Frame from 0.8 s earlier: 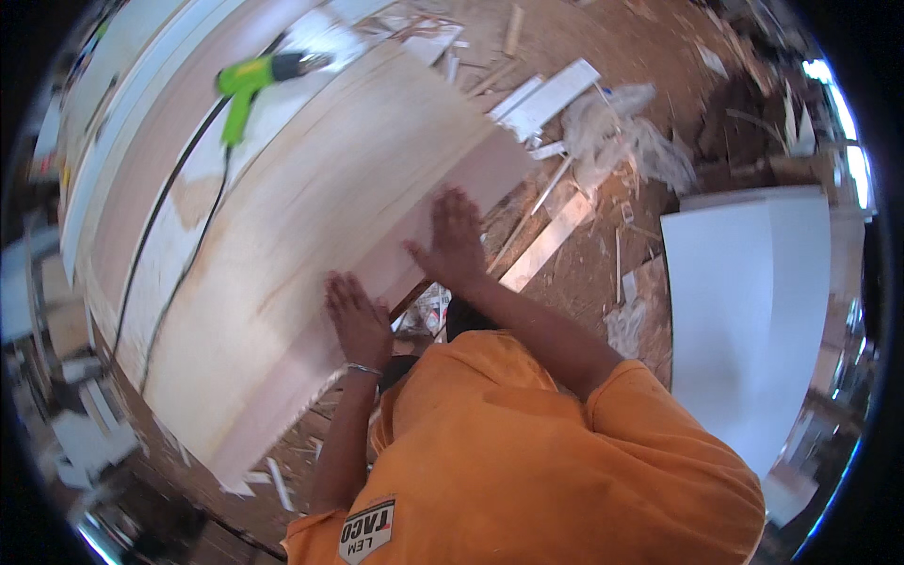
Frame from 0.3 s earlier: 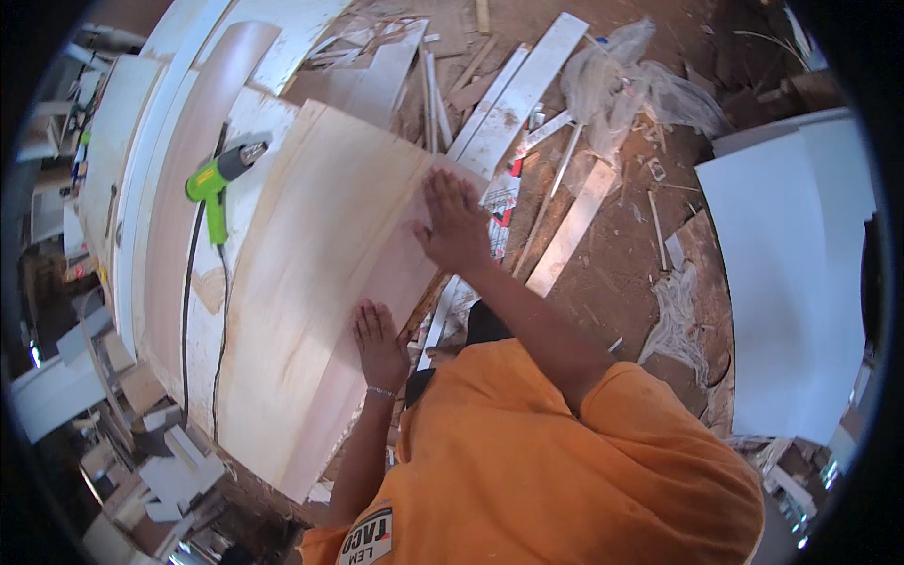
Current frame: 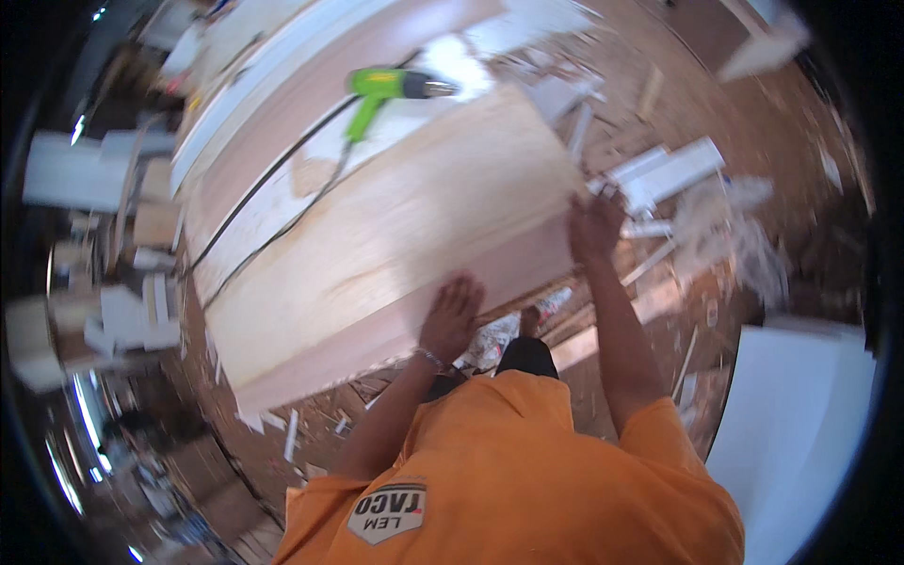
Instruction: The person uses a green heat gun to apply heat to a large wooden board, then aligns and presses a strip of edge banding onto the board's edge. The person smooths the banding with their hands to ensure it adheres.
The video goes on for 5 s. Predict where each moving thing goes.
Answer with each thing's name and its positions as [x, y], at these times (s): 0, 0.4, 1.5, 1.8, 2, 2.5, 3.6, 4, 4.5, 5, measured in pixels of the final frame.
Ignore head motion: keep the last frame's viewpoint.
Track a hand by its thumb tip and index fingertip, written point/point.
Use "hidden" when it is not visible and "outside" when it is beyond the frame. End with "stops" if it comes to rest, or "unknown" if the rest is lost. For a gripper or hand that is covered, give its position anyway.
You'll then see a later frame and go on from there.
left hand: [482, 321]/[478, 285] [395, 327]/[368, 306] [273, 401]/[254, 394] [273, 410]/[262, 393] [274, 415]/[266, 398] [244, 414]/[244, 407] [191, 371]/[190, 372] [184, 290]/[187, 292] [167, 206]/[169, 206] [179, 179]/[182, 181]
right hand: [572, 200]/[604, 190] [513, 267]/[528, 234] [446, 296]/[466, 262] [295, 385]/[286, 369] [283, 417]/[270, 406] [277, 422]/[263, 400] [199, 311]/[204, 309] [184, 264]/[192, 262] [198, 205]/[205, 203] [181, 117]/[184, 114]

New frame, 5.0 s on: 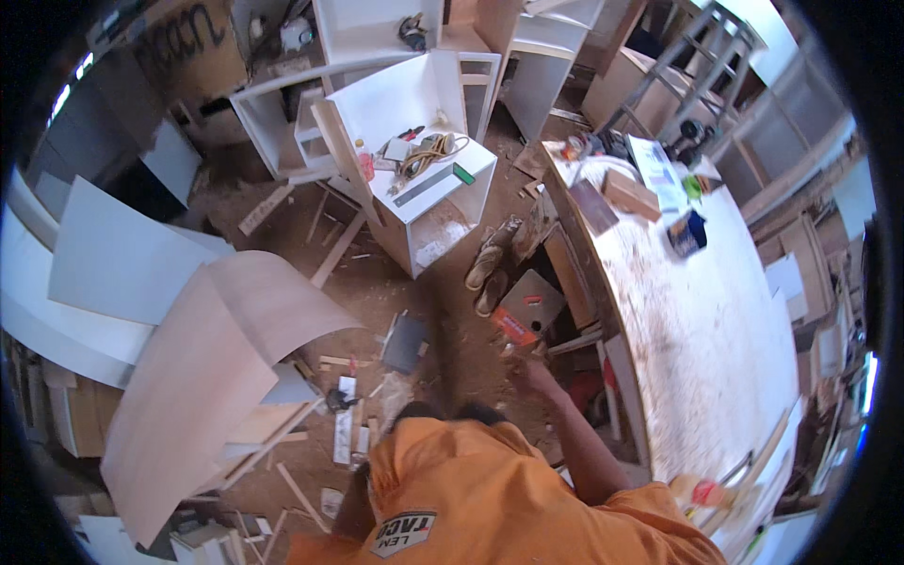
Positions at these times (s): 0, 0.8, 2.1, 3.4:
small white square block: [397, 148] [399, 158] outside hidden
left hand: [390, 459]/[385, 458] [414, 439]/[414, 442] outside unknown
right hand: [514, 371]/[512, 361] [408, 173]/[412, 165] [352, 564]/outside unknown

